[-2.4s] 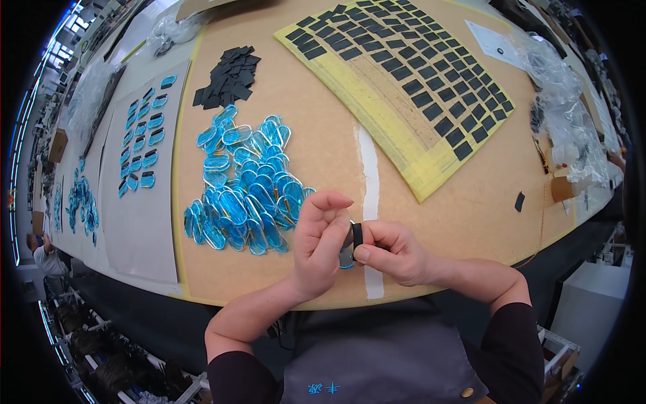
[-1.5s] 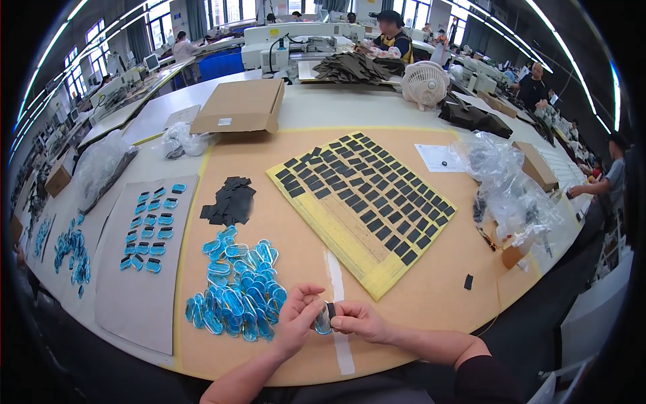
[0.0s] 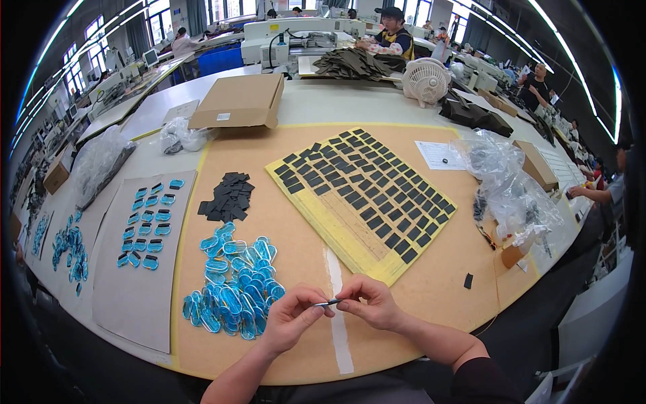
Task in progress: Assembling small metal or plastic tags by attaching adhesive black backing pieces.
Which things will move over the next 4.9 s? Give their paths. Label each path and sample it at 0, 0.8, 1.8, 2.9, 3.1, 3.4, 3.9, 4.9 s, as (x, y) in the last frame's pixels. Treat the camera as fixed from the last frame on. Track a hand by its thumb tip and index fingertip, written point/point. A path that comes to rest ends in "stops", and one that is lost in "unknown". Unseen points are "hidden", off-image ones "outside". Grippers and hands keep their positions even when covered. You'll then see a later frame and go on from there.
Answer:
blue oval metal tag with black strip: (326, 303) (327, 299) (334, 304) (322, 292) (320, 292) (325, 298) (326, 300) (294, 302)
left hand: (319, 310)/(324, 302) (322, 318)/(324, 309) (327, 322)/(333, 316) (318, 311)/(320, 305) (318, 312)/(319, 306) (320, 317)/(322, 311) (311, 293)/(313, 296) (298, 286)/(298, 286)
right hand: (341, 305)/(340, 297) (347, 297)/(342, 305) (344, 314)/(342, 321) (347, 304)/(348, 313) (349, 300)/(350, 309) (344, 305)/(343, 298) (343, 299)/(336, 303) (339, 309)/(345, 311)

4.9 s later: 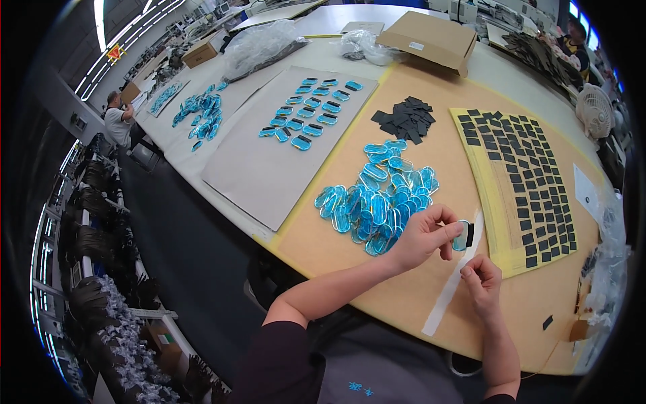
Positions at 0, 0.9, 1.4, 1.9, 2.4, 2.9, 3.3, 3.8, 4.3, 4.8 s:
blue oval metal tag with black strip: (462, 235) hidden hidden hidden (262, 134) (261, 142) stops
left hand: (457, 226)/(454, 227) (256, 140)/(252, 142) (272, 134)/(275, 131) (274, 138)/(279, 133) (286, 140)/(288, 138) (334, 159)/(337, 154) (381, 194)/(387, 191) (424, 230)/(431, 214) (426, 235)/(430, 222) (473, 253)/(471, 247)
right hand: (465, 270)/(468, 275) (462, 256)/(464, 262) (463, 255)/(465, 261) (462, 255)/(465, 261) (467, 276)/(467, 278) (452, 351)/(444, 353) (431, 365)/(424, 367) (422, 366)/(417, 368) (430, 360)/(429, 361) (490, 298)/(485, 290)

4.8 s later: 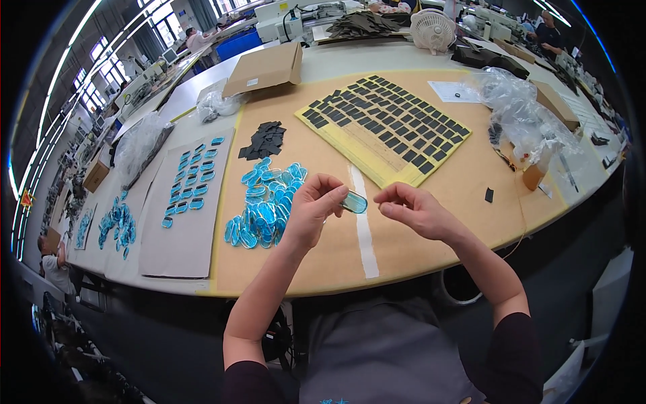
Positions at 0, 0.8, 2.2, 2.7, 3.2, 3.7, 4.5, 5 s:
blue oval metal tag: (353, 202) (340, 195) (338, 195) (335, 198) (338, 198) (334, 207) (342, 197) (327, 192)
left hand: (342, 189)/(339, 188) (323, 186)/(336, 188) (319, 188)/(338, 189) (330, 195)/(339, 192) (334, 203)/(338, 193) (332, 216)/(332, 202) (338, 198)/(345, 196) (324, 188)/(328, 193)
right hand: (385, 209)/(381, 210) (348, 191)/(348, 195) (354, 194)/(351, 189) (352, 198)/(349, 194) (355, 192)/(356, 192) (352, 201)/(353, 201) (354, 194)/(352, 195) (332, 139)/(333, 133)

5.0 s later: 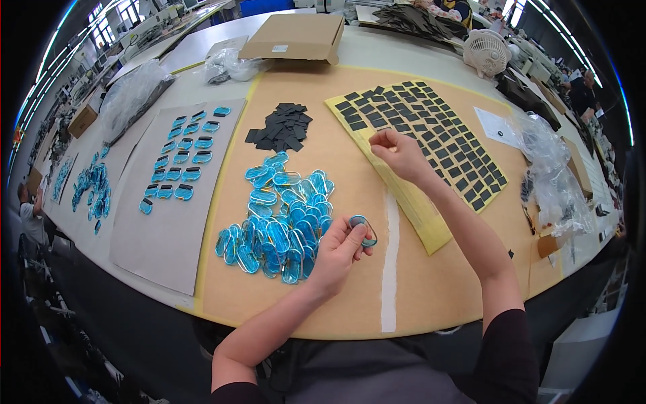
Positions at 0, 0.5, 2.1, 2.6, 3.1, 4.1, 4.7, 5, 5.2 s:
blue oval metal tag: (363, 230) (362, 231) (372, 240) (376, 249) stops
black rectangular adhesive backing piece: hidden (357, 137) (387, 234) (391, 244) (389, 250) stops
left hand: (362, 225)/(365, 231) (363, 226)/(367, 230) (370, 234)/(375, 233) (375, 241)/(379, 236) (378, 245)/(383, 237) (371, 245)/(378, 232) (372, 246)/(379, 231) (373, 247)/(382, 234) (374, 247)/(383, 234)
right hand: (374, 152)/(374, 144) (359, 139)/(363, 133) (395, 236)/(391, 228) (395, 242)/(393, 242) (392, 251)/(394, 251) (383, 256)/(381, 254) (389, 247)/(387, 246) stops

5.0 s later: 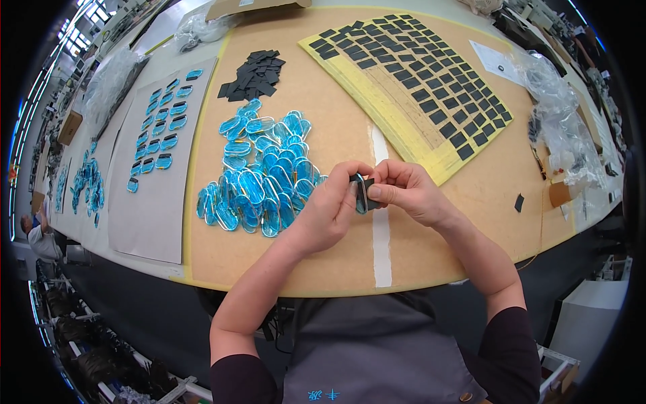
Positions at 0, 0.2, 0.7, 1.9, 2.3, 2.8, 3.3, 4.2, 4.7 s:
left hand: (355, 189)/(365, 173) (357, 189)/(367, 173) (355, 186)/(363, 170) (356, 188)/(363, 173) (353, 186)/(362, 172) (355, 186)/(363, 173) (356, 186)/(357, 171) (360, 199)/(359, 183) (360, 205)/(358, 195)
right hand: (372, 190)/(371, 189) (372, 188)/(370, 188) (371, 185)/(365, 188) (371, 195)/(368, 191) (371, 194)/(364, 193) (375, 189)/(366, 184) (377, 190)/(375, 172) (379, 201)/(386, 177) (378, 205)/(385, 193)

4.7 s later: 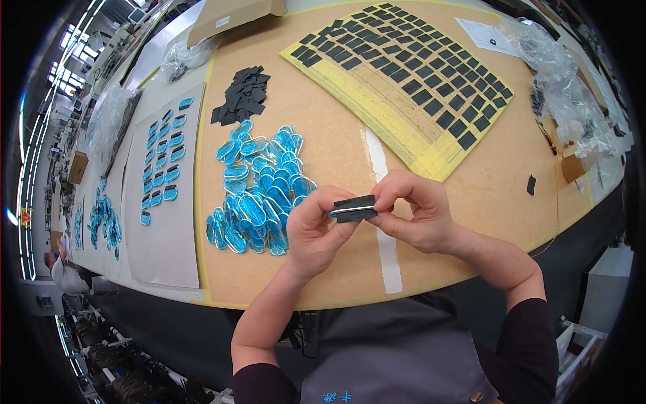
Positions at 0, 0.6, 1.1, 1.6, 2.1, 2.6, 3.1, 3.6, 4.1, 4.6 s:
blue oval metal tag: (352, 211) (355, 216) (355, 217) (363, 227) (362, 227) (353, 223) (362, 225) (359, 218) (360, 221) (360, 226)
black rectangular adhesive backing piece: (355, 208) (358, 214) (358, 216) (365, 225) (364, 225) (355, 220) (363, 221) (362, 208) stops
left hand: (356, 218)/(352, 208) (358, 223)/(353, 213) (359, 223)/(354, 214) (367, 230)/(364, 225) (366, 230)/(362, 225) (361, 231)/(351, 220) (364, 232)/(358, 219) (354, 221)/(349, 213) stops
right hand: (374, 217)/(379, 205) (383, 205)/(382, 188) (383, 208)/(387, 191) (377, 218)/(377, 214) (374, 216)/(377, 217) (375, 229)/(379, 219) (376, 230)/(382, 223) (373, 220)/(369, 195) (372, 213)/(367, 205) (374, 218)/(368, 210)

